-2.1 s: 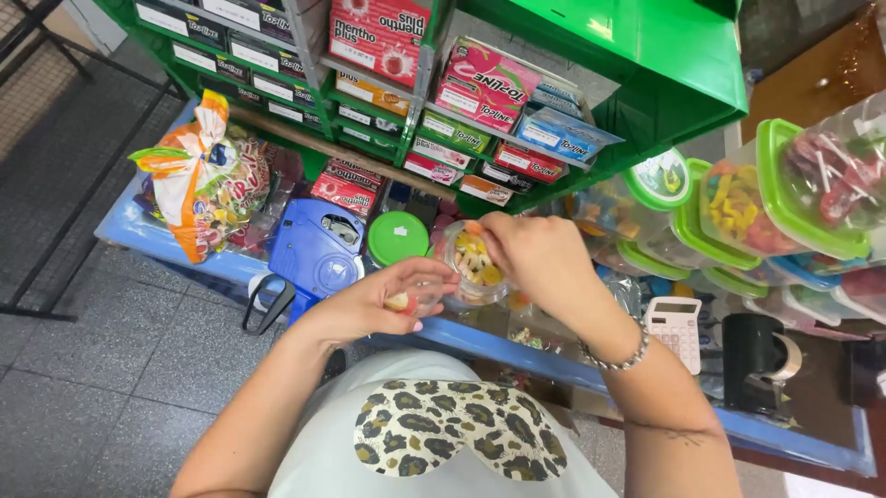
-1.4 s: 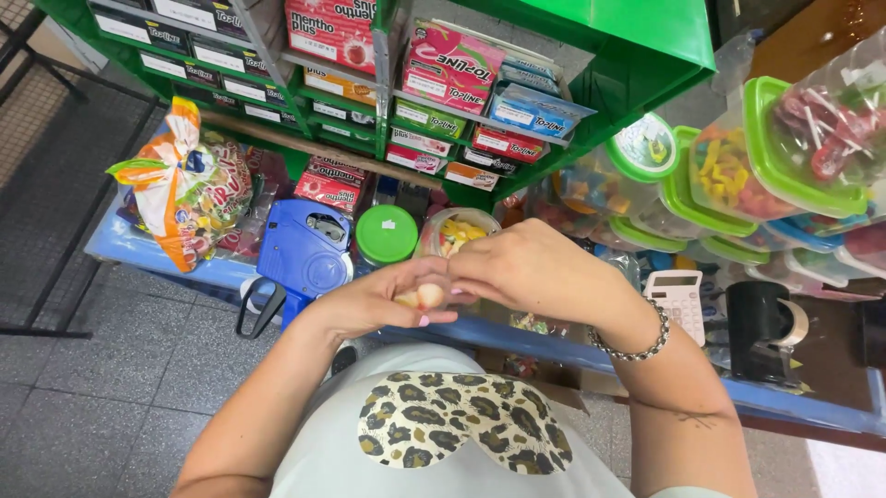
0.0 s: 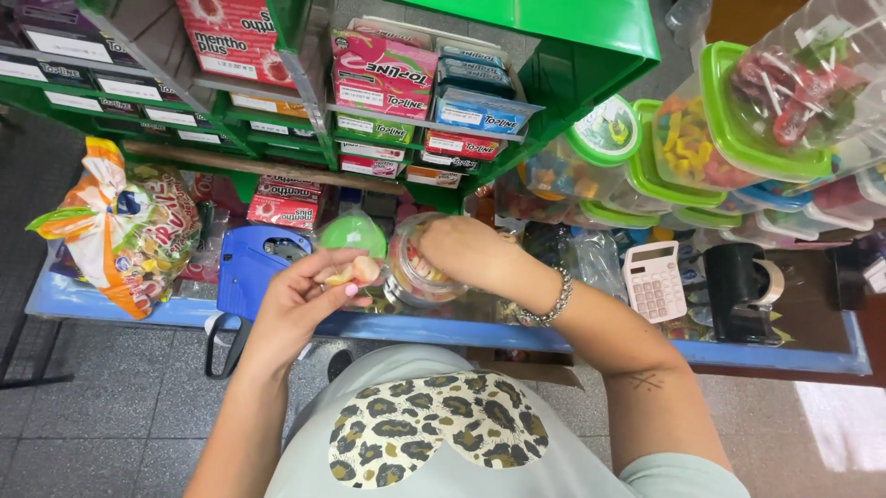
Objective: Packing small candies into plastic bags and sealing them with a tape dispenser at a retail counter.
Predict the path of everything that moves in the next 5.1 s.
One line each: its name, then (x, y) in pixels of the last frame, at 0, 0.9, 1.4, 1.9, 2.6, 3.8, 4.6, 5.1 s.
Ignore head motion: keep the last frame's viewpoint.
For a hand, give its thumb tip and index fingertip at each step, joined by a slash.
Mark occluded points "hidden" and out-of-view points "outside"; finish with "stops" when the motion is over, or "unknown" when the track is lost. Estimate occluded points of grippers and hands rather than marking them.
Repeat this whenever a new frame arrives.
small clear plastic bag: (350, 273) (376, 284) (386, 287) (347, 274) (376, 278) (435, 276) (570, 316) (664, 338)
peach gummy ring: (365, 268) (387, 281) (402, 290) (362, 275) (394, 280) hidden hidden hidden
green gummy ring: hidden (426, 214) (378, 275) (333, 267) (373, 271) (424, 269) (559, 309) (652, 333)
red gummy ring: hidden hidden hidden hidden (396, 234) (449, 279) (584, 324) (679, 341)
left hand: (355, 290)/(363, 252) (382, 304)/(389, 257) (397, 312)/(408, 267) (354, 294)/(365, 252) (385, 297)/(395, 257) (438, 301)/(444, 255) (582, 336)/(587, 306) (675, 356)/(669, 323)
right hand: (433, 253)/(437, 258) (436, 220)/(437, 207) (414, 247)/(413, 245) (437, 254)/(442, 260) (403, 238)/(406, 229) (426, 305)/(451, 244) (596, 312)/(594, 306) (693, 328)/(693, 325)

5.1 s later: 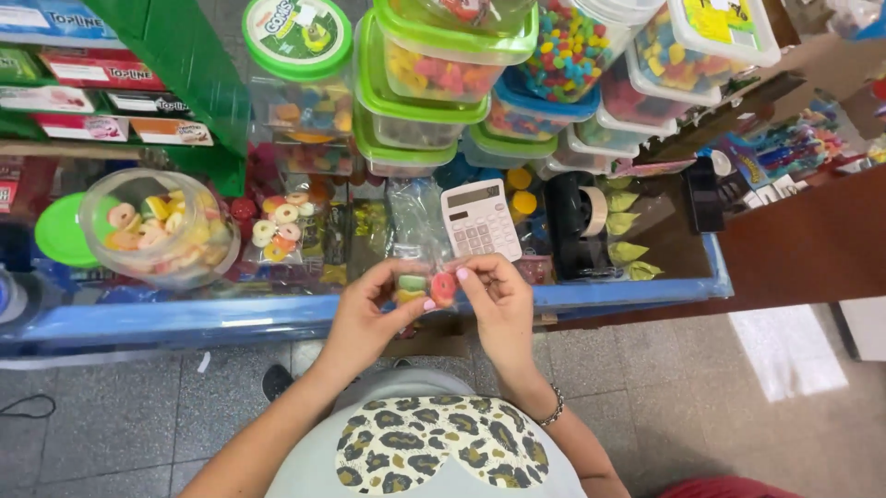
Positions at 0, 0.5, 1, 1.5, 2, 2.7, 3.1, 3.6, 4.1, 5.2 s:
small clear plastic bag: (425, 286) (443, 300) (467, 307) (462, 296) (466, 300) (471, 300) (465, 296) (464, 303) (467, 310) (450, 302)
green gummy ring: (411, 282) (428, 303) (453, 304) (449, 292) (453, 298) (457, 297) (450, 296) (445, 305) (451, 309) (429, 302)
red gummy ring: (443, 286) (457, 300) (483, 311) (477, 289) (490, 297) (488, 305) (481, 299) (477, 307) (479, 310) (459, 295)
left hand: (439, 304)/(430, 268) (466, 322)/(451, 282) (487, 331)/(480, 288) (483, 329)/(464, 278) (489, 337)/(462, 268) (484, 325)/(465, 247) (485, 323)/(463, 247) (486, 326)/(471, 271) (479, 328)/(471, 287) (463, 321)/(445, 281)
right hand: (458, 269)/(457, 267) (464, 314)/(465, 275) (478, 323)/(485, 273) (482, 311)/(487, 287) (484, 311)/(495, 279) (525, 281)/(496, 276) (495, 288)/(508, 287) (496, 282)/(495, 264) (490, 312)/(493, 291) (486, 315)/(483, 318)

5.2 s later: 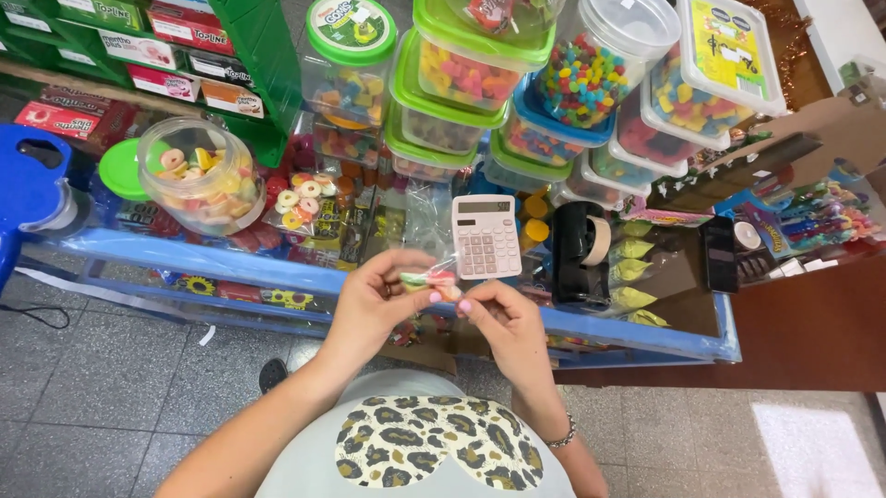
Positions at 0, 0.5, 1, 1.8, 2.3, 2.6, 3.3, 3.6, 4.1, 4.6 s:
small clear plastic bag: (431, 282) (423, 281) (418, 282) (431, 285) (437, 292) (436, 292) (441, 296) (438, 292) (430, 295) (457, 320)
red gummy ring: (440, 277) (434, 275) (431, 281) (441, 279) (448, 285) (447, 285) (452, 285) (450, 284) (439, 287) (466, 323)
left hand: (438, 300)/(430, 261) (442, 303)/(432, 253) (435, 306)/(416, 241) (435, 297)/(430, 260) (423, 278)/(426, 261) (417, 278)/(424, 267) (411, 290)/(419, 302) (415, 282)/(428, 262) (414, 292)/(421, 278) (440, 312)/(449, 303)
right hand: (464, 303)/(460, 306) (453, 304)/(455, 307) (443, 308)/(449, 284) (467, 272)/(464, 270) (459, 278)/(461, 273) (465, 273)/(460, 270) (470, 279)/(465, 291) (468, 279)/(462, 292) (484, 286)/(466, 288) (606, 285)/(602, 288)

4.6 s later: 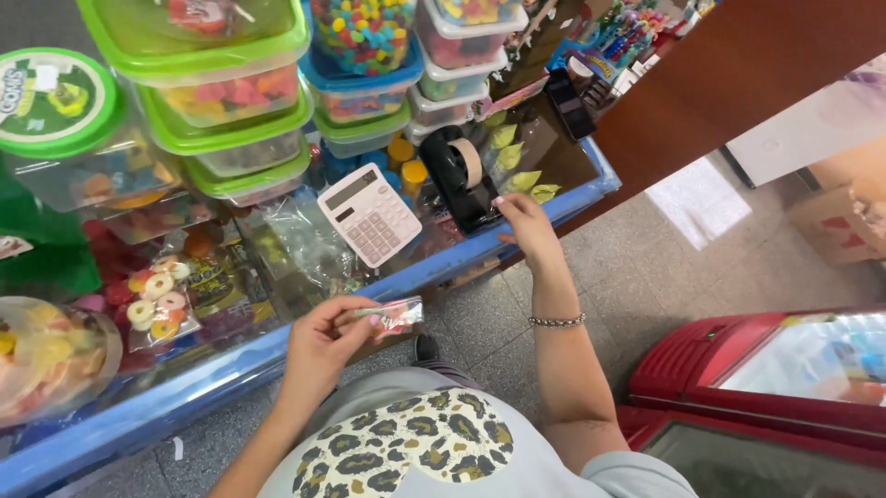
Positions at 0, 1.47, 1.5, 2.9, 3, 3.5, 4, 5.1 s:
small clear plastic bag: (393, 317) (481, 266) (481, 266) (411, 242) (413, 241) (407, 246) (418, 253) (372, 306)
red gummy ring: (403, 314) (494, 264) (494, 264) (424, 231) (425, 230) (421, 233) hidden hidden
piece of clear tape: hidden (500, 217) (500, 217) (437, 227) (438, 224) (426, 235) hidden hidden
left hand: (374, 321)/(377, 306) (482, 269)/(487, 258) (481, 269)/(486, 257) (415, 251)/(410, 237) (419, 251)/(412, 236) (425, 244)/(415, 232) (420, 249)/(410, 238) (384, 310)/(366, 300)
right hand: (497, 196)/(496, 198) (498, 220)/(506, 222) (498, 220)/(506, 222) (431, 248)/(458, 244) (428, 248)/(457, 244) (423, 254)/(450, 250) (437, 248)/(453, 237) (387, 311)/(368, 297)

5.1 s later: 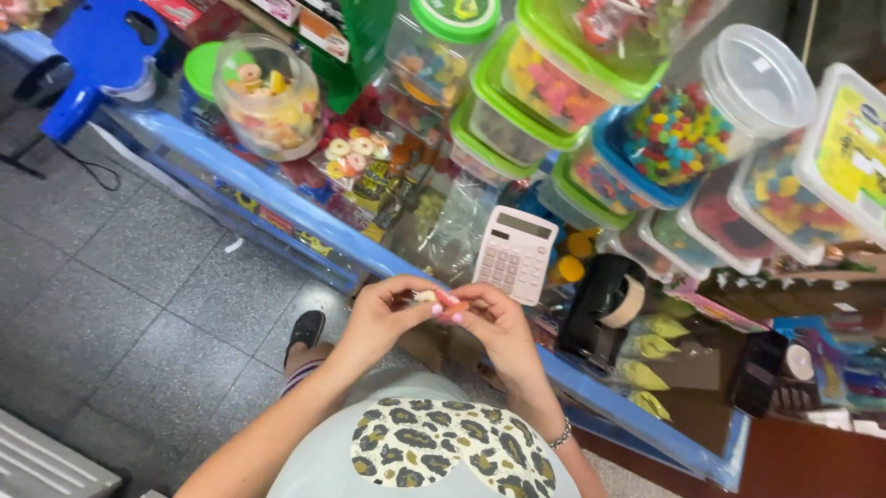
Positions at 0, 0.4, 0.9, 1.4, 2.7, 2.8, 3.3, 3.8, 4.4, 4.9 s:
small clear plastic bag: (439, 302) (364, 231) (368, 165) stops
small clear plastic bag: hidden hidden (388, 214) (374, 232) (256, 171) (262, 173) (288, 190) (353, 177) (370, 195) (346, 182)
left hand: (448, 309)/(446, 288) (348, 222)/(352, 189) (237, 170)/(250, 164) (258, 219)/(269, 219) (243, 160)/(246, 156) (241, 166)/(254, 150) (276, 170)/(286, 168) (331, 170)/(331, 143) (365, 194)/(367, 195) (337, 180)/(336, 182)
right hand: (447, 313)/(448, 291) (360, 230)/(370, 210) (374, 214)/(384, 203) (344, 259)/(350, 238) (281, 174)/(289, 167) (285, 179)/(289, 173) (310, 194)/(311, 186) (369, 197)/(380, 201) (373, 205)/(373, 204) (369, 194)/(349, 196)

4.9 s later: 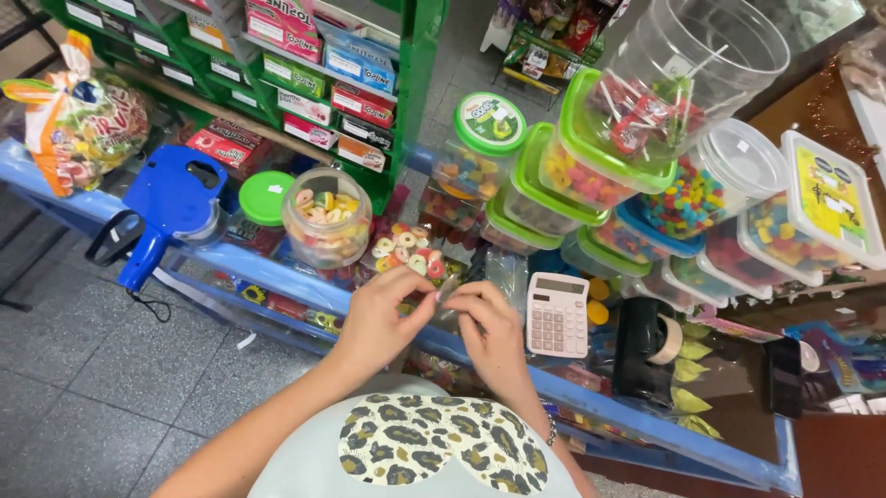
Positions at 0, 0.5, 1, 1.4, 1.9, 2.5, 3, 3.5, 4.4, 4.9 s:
small clear plastic bag: (443, 295) (405, 292) (381, 323) (381, 357) (343, 403) (333, 402) (346, 384) (353, 349) (347, 351) (326, 338)
left hand: (436, 295)/(435, 297) (387, 299)/(425, 281) (378, 308)/(377, 313) (359, 324)/(357, 340) (320, 342)/(332, 379) (287, 380)/(288, 409) (348, 338)/(368, 361) (354, 287)/(365, 311) (327, 325)/(345, 337) (312, 332)/(327, 322)
right hand: (464, 302)/(448, 307) (412, 313)/(402, 311) (395, 302)/(390, 325) (413, 311)/(407, 339) (395, 348)/(396, 370) (367, 363)/(359, 401) (396, 356)/(375, 372) (416, 302)/(395, 338) (394, 315)/(379, 324) (364, 307)/(353, 311)

